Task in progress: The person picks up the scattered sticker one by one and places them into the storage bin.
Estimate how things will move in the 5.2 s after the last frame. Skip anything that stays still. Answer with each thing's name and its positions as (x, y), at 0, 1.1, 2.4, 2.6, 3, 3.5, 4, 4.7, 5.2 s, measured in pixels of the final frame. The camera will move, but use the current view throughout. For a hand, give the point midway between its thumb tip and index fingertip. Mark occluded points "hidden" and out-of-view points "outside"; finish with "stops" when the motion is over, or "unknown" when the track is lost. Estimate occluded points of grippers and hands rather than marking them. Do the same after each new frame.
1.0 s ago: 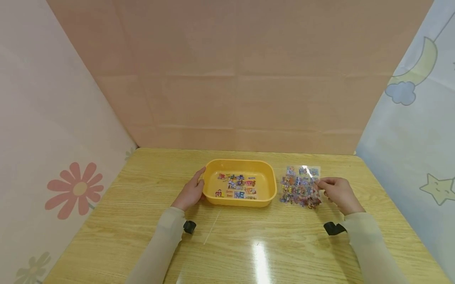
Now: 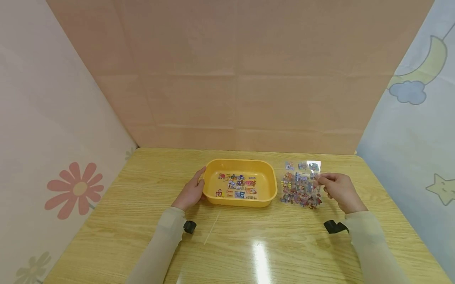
clear sticker sheet with blue cartoon figures: (302, 177) (296, 175) (280, 176) (275, 177) (270, 178) (265, 179) (261, 180) (254, 182) (252, 184)
right hand: (323, 177) (317, 174) (302, 175) (298, 176) (293, 176) (287, 175) (281, 175) (272, 177) (271, 179)

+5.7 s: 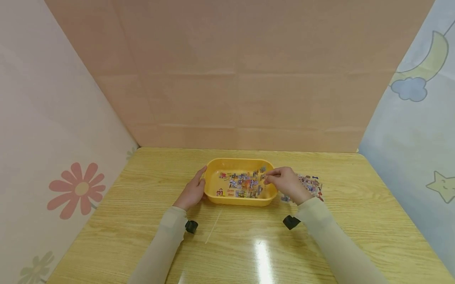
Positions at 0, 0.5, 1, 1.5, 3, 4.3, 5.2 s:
clear sticker sheet with blue cartoon figures: (252, 184) (252, 184) (251, 184) (243, 185) stops
right hand: (270, 177) (271, 178) (271, 179) (273, 179) (304, 190) (313, 190) (313, 191)

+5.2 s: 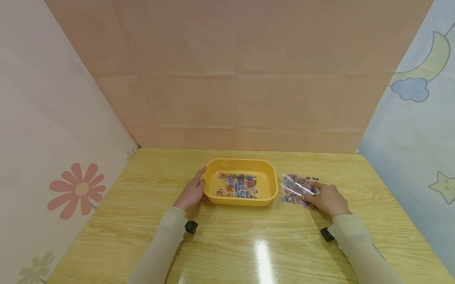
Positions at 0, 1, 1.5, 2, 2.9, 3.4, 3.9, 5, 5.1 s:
clear sticker sheet with small dark and red figures: (300, 189) (299, 190) (297, 191) (297, 191) (298, 188) (300, 187) (300, 184) (297, 180) (295, 179)
right hand: (312, 192) (316, 192) (320, 191) (320, 189) (324, 185) (324, 182) (325, 181) (318, 177) (318, 177)

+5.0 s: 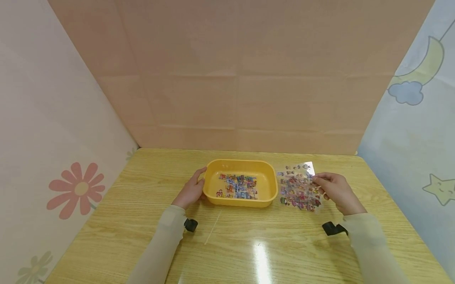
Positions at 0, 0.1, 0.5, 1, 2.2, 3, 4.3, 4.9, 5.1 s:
clear sticker sheet with small dark and red figures: (296, 181) (295, 180) (292, 178) (288, 176) (275, 176) (264, 179) (255, 184) (242, 187) (242, 187)
right hand: (318, 178) (317, 178) (314, 175) (309, 174) (295, 172) (284, 174) (272, 178) (275, 177) (282, 176)

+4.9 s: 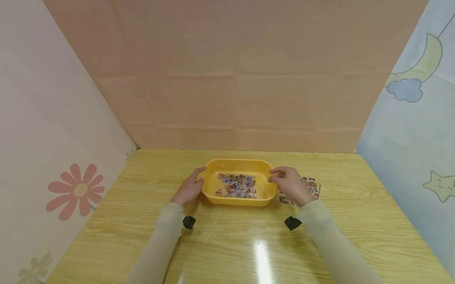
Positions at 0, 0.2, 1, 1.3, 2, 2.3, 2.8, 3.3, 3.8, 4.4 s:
right hand: (274, 176) (280, 175) (304, 189) (311, 189) (316, 190) stops

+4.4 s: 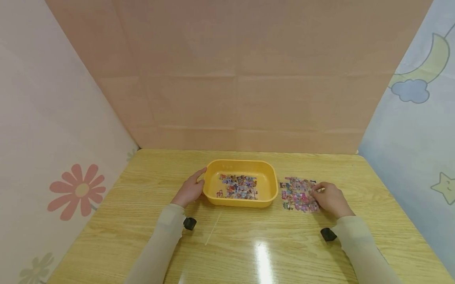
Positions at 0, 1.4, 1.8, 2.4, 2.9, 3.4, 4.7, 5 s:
clear sticker sheet with pink cartoon figures: (298, 195) (299, 190) (300, 189) (301, 187) (300, 186) (297, 185) (288, 182) (285, 182)
right hand: (319, 193) (322, 185) (322, 184) (322, 184) (322, 183) (320, 182) (309, 180) (306, 179)

